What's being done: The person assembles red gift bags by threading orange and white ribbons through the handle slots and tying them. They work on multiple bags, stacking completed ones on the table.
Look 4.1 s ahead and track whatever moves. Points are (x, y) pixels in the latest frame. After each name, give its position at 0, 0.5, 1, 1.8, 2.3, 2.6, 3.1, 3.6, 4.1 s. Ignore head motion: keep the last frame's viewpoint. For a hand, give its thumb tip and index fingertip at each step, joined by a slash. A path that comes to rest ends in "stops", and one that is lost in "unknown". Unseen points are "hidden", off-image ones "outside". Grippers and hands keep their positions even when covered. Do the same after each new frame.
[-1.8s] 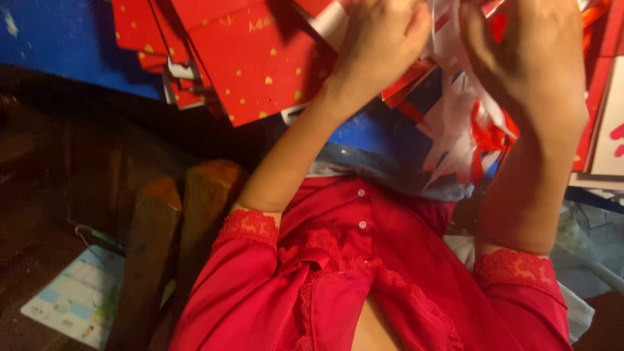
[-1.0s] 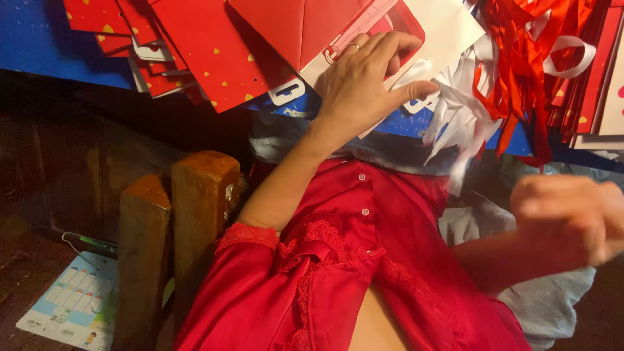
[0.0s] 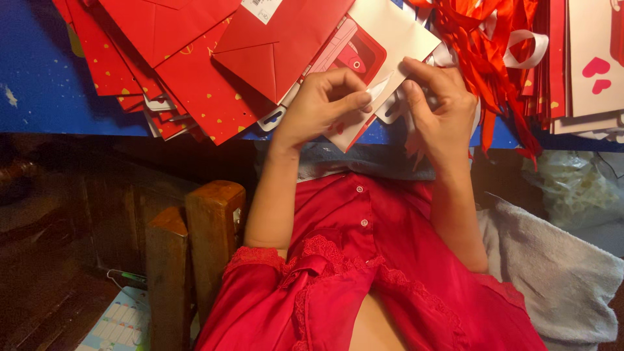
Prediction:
white ribbon: (376, 92) (365, 82) (360, 76) (363, 65) (362, 64) (365, 65) (356, 57) (351, 39) (331, 37)
left hand: (366, 94)/(365, 98) (396, 78)/(388, 67) (382, 77)/(379, 64) (390, 75)/(385, 60) (387, 73)/(383, 67) (396, 77)/(390, 57) (380, 62)/(374, 61) (384, 65)/(376, 68) (363, 51)/(369, 62)
right hand: (407, 85)/(410, 61) (409, 86)/(408, 66) (409, 85)/(407, 69) (410, 84)/(410, 68) (410, 84)/(410, 67) (411, 84)/(410, 68) (412, 87)/(414, 63) (415, 82)/(432, 70) (403, 79)/(425, 67)

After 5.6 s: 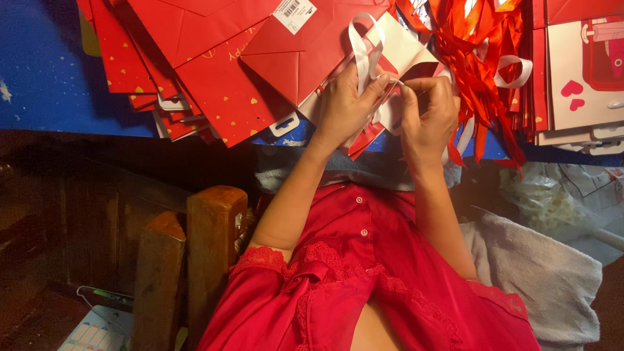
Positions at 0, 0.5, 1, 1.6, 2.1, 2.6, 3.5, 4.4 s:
red and cream gift bag: (343, 59) (344, 57) (345, 57) (340, 51) (349, 51) (354, 49) stops
white ribbon: (364, 44) (363, 42) (382, 57) (350, 46) (376, 51) (377, 44) (375, 49) (388, 81)
left hand: (387, 75)/(384, 77) (385, 73)/(378, 71) (391, 83)/(374, 63) (347, 88)/(322, 57) (375, 104)/(377, 96) (381, 94)/(382, 88) (396, 116)/(391, 94) (386, 109)/(386, 81)
right hand: (403, 87)/(410, 90) (399, 88)/(403, 89) (399, 89)/(405, 90) (403, 90)/(409, 89) (404, 104)/(401, 80) (390, 110)/(398, 100) (403, 113)/(407, 107) (437, 93)/(442, 89)

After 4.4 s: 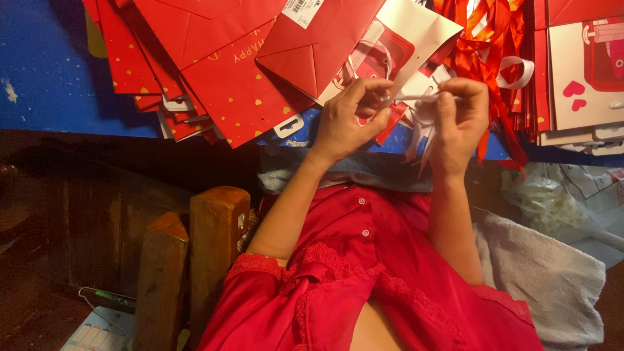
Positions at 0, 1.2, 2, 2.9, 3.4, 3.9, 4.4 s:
white ribbon: (390, 83) (415, 95) (429, 95) (434, 85) (444, 90) (438, 92) (441, 93)
right hand: (439, 95)/(444, 90) (398, 105)/(405, 100) (411, 101)/(416, 99) (412, 99)/(424, 85) (402, 102)/(409, 99) (406, 111)/(401, 99) (410, 108)/(402, 97)

